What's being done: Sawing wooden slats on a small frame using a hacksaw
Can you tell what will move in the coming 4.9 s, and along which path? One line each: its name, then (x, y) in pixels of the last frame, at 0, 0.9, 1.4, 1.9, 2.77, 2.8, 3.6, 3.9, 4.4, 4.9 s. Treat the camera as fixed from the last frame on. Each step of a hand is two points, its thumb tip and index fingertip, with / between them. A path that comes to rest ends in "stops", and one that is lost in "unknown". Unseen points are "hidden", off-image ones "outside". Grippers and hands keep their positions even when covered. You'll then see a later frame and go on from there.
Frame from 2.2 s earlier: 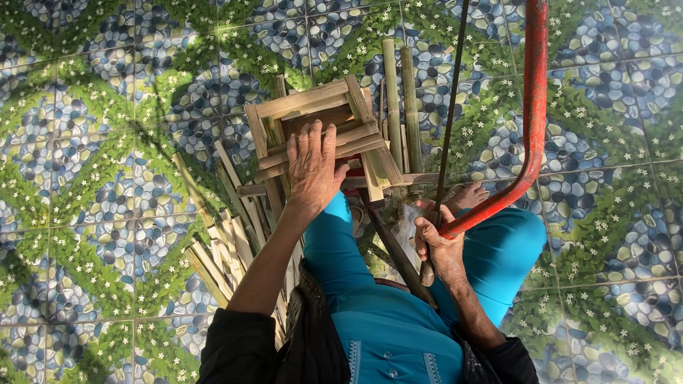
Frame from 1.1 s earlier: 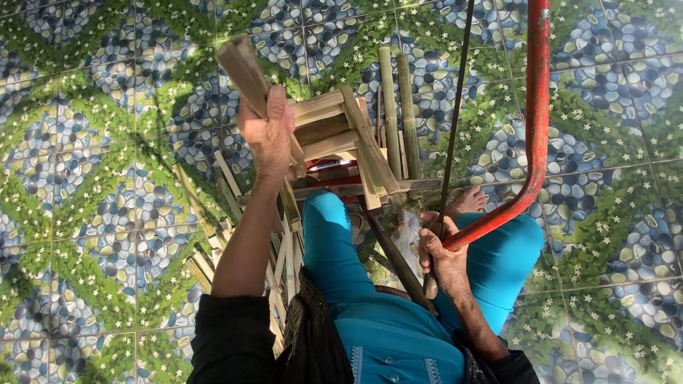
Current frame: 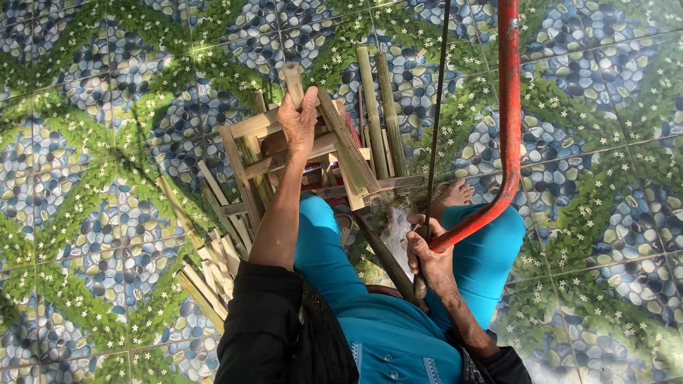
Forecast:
red bow hacksaw: (509, 110) (502, 111) (415, 105) (377, 107) (374, 106) (375, 106) (372, 113) (375, 114) (386, 104) (385, 107)
small bundle of bamboo slats: (296, 96) (293, 89) (293, 144) (294, 148) (294, 149) (294, 149) (296, 152) (296, 154) (299, 152) (292, 157)
left hand: (314, 92)/(310, 102) (289, 96)/(305, 86) (324, 141)/(319, 125) (321, 138)/(320, 136) (321, 140)/(320, 135) (322, 140)/(320, 135) (336, 143)/(329, 134) (348, 136)/(324, 135) (351, 131)/(326, 134) (348, 133)/(323, 143)
right hand: (410, 236)/(410, 221) (414, 241)/(411, 226) (407, 249)/(414, 225) (401, 254)/(404, 234) (397, 265)/(397, 249) (398, 266)/(397, 250) (397, 273)/(395, 256) (412, 285)/(402, 257) (408, 262)/(414, 277) (422, 254)/(417, 283)

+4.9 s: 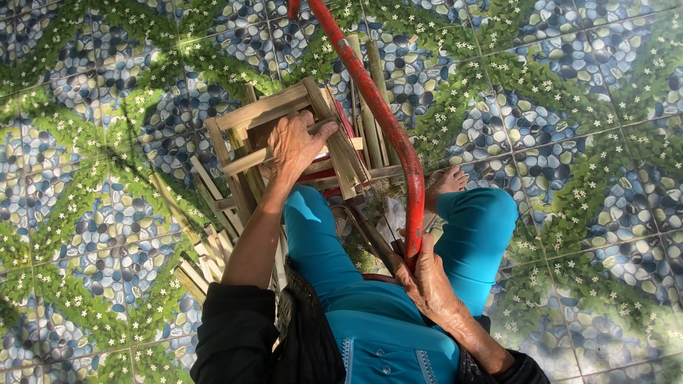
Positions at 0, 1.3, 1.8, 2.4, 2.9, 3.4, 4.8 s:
red bow hacksaw: (370, 94) (352, 96) (352, 93) (348, 91) (350, 85) (352, 91) (351, 92)
left hand: (336, 122)/(311, 134) (332, 123)/(315, 117) (331, 121)/(312, 131) (333, 122)/(306, 137) (335, 122)/(315, 137) stops
right hand: (411, 242)/(407, 270) (420, 238)/(401, 283) (389, 274)/(398, 231) (386, 254)/(396, 238) (380, 248)/(395, 221) (378, 249)/(392, 229) (383, 242)/(390, 226)

